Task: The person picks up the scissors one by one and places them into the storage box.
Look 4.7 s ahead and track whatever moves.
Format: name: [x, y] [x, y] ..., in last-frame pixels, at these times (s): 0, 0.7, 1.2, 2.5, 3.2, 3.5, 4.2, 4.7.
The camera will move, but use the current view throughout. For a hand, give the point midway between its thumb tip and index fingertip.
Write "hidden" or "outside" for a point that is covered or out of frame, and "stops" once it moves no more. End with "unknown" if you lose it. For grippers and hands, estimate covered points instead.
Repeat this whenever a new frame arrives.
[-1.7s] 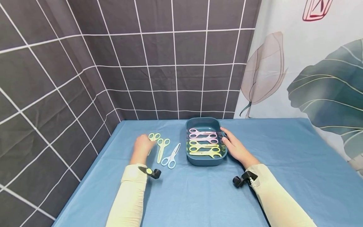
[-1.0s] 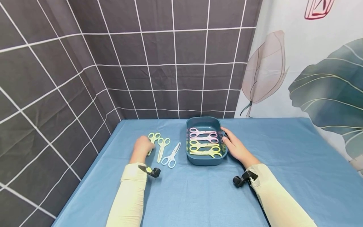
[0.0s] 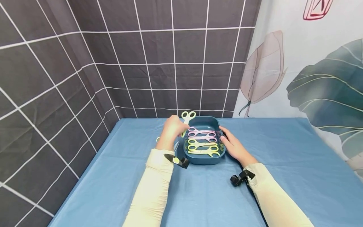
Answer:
light green scissors: [187, 122] [200, 129] [202, 128] [204, 130] stops
left hand: [187, 130] [201, 132] [201, 132] [201, 130] [200, 134] [200, 133] [190, 119] [176, 137]

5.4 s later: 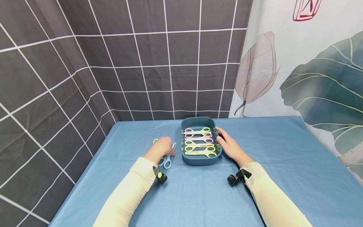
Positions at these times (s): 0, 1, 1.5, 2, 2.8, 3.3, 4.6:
light blue scissors: [168, 156] [167, 148] [177, 131] [195, 127] [202, 137] stops
left hand: [174, 153] [170, 146] [180, 131] [197, 127] [206, 139] [203, 141] [203, 141]

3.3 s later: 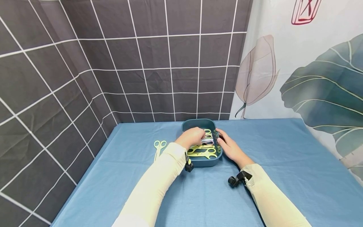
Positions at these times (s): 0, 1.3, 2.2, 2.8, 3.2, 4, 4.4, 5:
light green scissors: [158, 150] [158, 150] [158, 150] [158, 150] [158, 150] [159, 150] [162, 139] [179, 126]
left hand: [203, 143] [204, 142] [200, 134] [170, 126] [161, 145] [160, 154] [162, 144] [179, 133]

